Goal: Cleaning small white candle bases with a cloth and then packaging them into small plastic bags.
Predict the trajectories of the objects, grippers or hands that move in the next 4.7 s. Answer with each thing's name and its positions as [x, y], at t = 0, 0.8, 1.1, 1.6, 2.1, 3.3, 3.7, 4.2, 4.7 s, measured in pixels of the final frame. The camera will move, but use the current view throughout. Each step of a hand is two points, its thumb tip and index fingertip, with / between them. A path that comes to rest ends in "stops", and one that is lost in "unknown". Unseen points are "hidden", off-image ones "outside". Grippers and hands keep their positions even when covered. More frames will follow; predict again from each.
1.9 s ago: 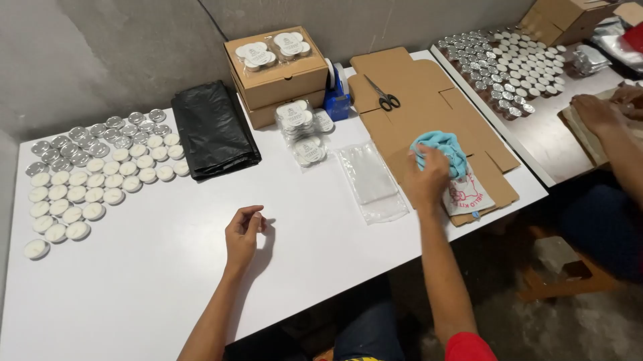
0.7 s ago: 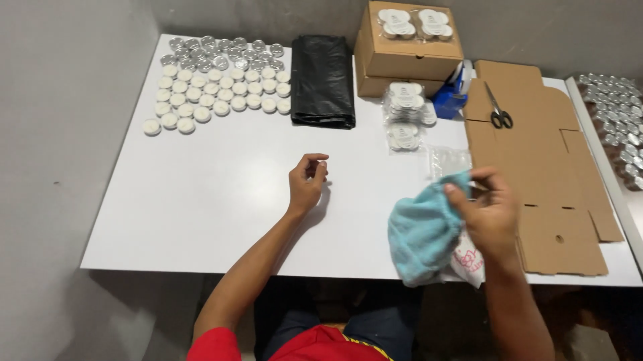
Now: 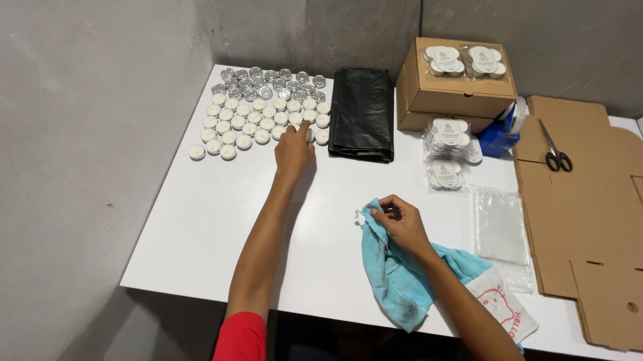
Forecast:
white tealight candle: [306, 135] [379, 191] [379, 200] [377, 203] [377, 203] [375, 202] [375, 205] [376, 205] [382, 207]
left hand: [309, 145]/[307, 124] [379, 202]/[380, 180] [384, 209]/[379, 188] [381, 211]/[375, 191] [381, 213]/[377, 193] [381, 213]/[368, 199] [381, 216]/[369, 204] [382, 216]/[375, 198] [384, 218]/[382, 194]
right hand: [373, 214]/[375, 209] [388, 194]/[384, 190] [387, 204]/[382, 194] [385, 209]/[385, 200] [384, 208]/[386, 198] [385, 208]/[383, 194] [385, 210]/[383, 201] [388, 211]/[386, 200] [391, 211]/[383, 194]

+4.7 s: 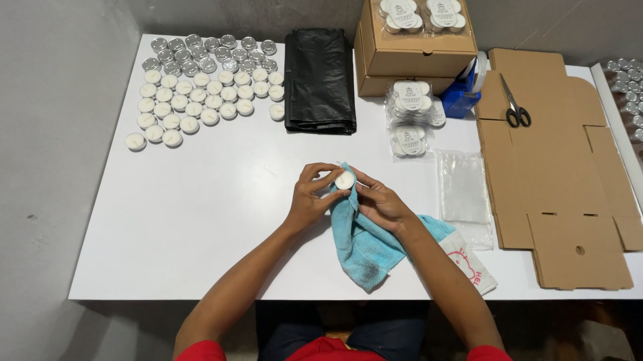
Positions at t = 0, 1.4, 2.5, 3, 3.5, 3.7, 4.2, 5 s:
right hand: [355, 184]/[345, 166] [354, 187]/[353, 177] [347, 183]/[344, 172] [357, 178]/[346, 168] [346, 188]/[346, 173] stops

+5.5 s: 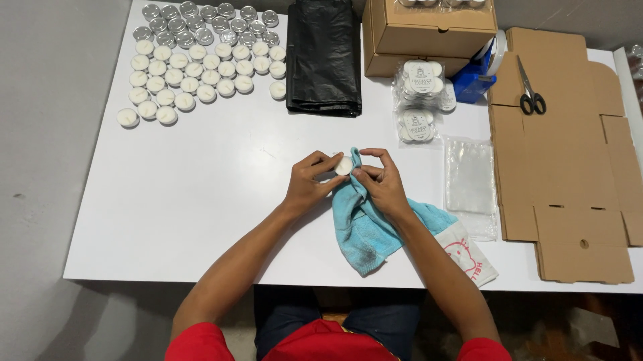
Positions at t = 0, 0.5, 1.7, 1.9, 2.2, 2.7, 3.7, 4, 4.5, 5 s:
right hand: [354, 174]/[359, 153] [352, 173]/[349, 157] [353, 175]/[349, 162] [352, 175]/[349, 160] [351, 173]/[351, 158] [351, 177]/[351, 160] [354, 175]/[353, 165] [356, 176]/[354, 167] [351, 179]/[348, 162] [362, 168]/[360, 157]

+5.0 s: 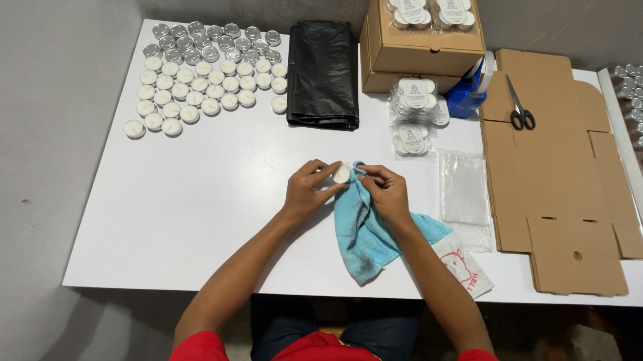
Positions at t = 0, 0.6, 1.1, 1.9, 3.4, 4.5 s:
white tealight candle: [341, 174] [333, 151] stops
white tealight candle: [246, 99] [246, 99] [247, 98] [333, 151] [344, 177] [346, 176]
left hand: [343, 184]/[339, 161] [337, 164]/[328, 142] [271, 118]/[259, 93] [336, 164]/[325, 139] [349, 188]/[344, 165] [350, 188]/[347, 165]

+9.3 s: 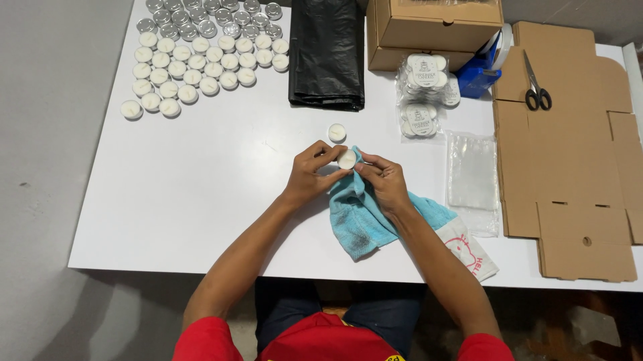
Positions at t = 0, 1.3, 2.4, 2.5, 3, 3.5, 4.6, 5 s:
white tealight candle: [346, 159] [333, 129] stops
white tealight candle: [228, 80] [228, 80] [249, 75] [256, 76] [364, 157] [356, 162] [357, 166] [358, 168]
left hand: [350, 169]/[346, 145] [339, 142]/[321, 110] [255, 83]/[239, 73] [262, 86]/[245, 73] [361, 169]/[358, 147] [357, 173]/[354, 151] [357, 178]/[355, 155] [359, 178]/[360, 155]
right hand: [355, 166]/[355, 153] [369, 155]/[371, 150] [378, 163]/[376, 160] [380, 162]/[376, 158] [377, 162]/[366, 151] [364, 170]/[362, 153] [364, 175]/[360, 158] [367, 177]/[362, 161]

